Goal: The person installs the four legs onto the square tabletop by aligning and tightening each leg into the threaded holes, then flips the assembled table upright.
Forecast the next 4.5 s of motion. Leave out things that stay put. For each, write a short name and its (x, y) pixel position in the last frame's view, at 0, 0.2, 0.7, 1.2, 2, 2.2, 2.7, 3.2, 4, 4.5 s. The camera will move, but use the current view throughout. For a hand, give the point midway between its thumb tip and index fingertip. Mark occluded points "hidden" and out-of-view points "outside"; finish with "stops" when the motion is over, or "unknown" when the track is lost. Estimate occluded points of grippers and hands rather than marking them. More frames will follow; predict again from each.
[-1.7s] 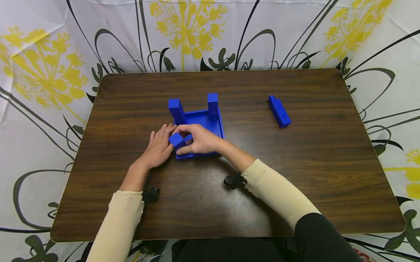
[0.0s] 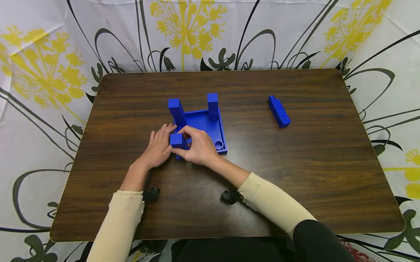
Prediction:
blue table leg: (280, 112) (280, 112) (280, 112) (280, 112) (278, 109) (279, 109) (278, 108) (280, 108) (278, 97) (241, 111)
right hand: (169, 144) (168, 144) (168, 144) (179, 140) (267, 108) (270, 110) (269, 113) (273, 111) (268, 99) (231, 110)

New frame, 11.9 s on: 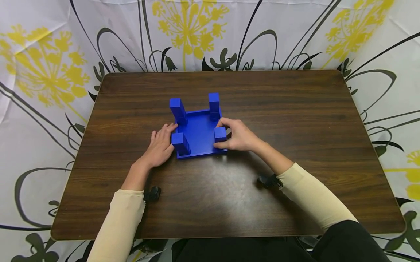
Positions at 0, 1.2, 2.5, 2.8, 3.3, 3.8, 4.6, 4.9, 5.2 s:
right hand: (208, 139) (206, 137) (207, 141) (207, 140) (208, 140) (208, 140) (207, 141) (214, 135) (216, 128)

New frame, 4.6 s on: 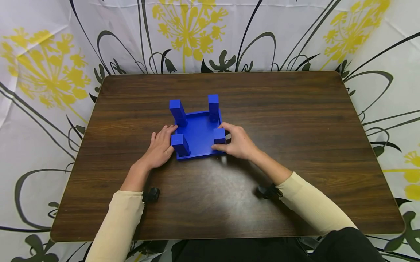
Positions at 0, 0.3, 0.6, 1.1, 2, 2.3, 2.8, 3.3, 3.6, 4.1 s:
blue square tabletop: (201, 135) (201, 135) (201, 135) (201, 134) (201, 135) (201, 132) (205, 129) (207, 127) stops
blue table leg: (180, 145) (180, 145) (180, 145) (181, 145) (181, 145) (182, 146) (184, 143) (187, 142) (188, 139) (186, 133)
blue table leg: (219, 138) (219, 139) (219, 139) (219, 139) (220, 140) (221, 141) (224, 138) (228, 138) (229, 133) (231, 127)
left hand: (168, 135) (168, 133) (168, 132) (168, 131) (168, 131) (171, 129) (174, 124) stops
right hand: (207, 141) (214, 136) (216, 129) (213, 127) (212, 128) (213, 126) (216, 122) (220, 119) (224, 118) (226, 125)

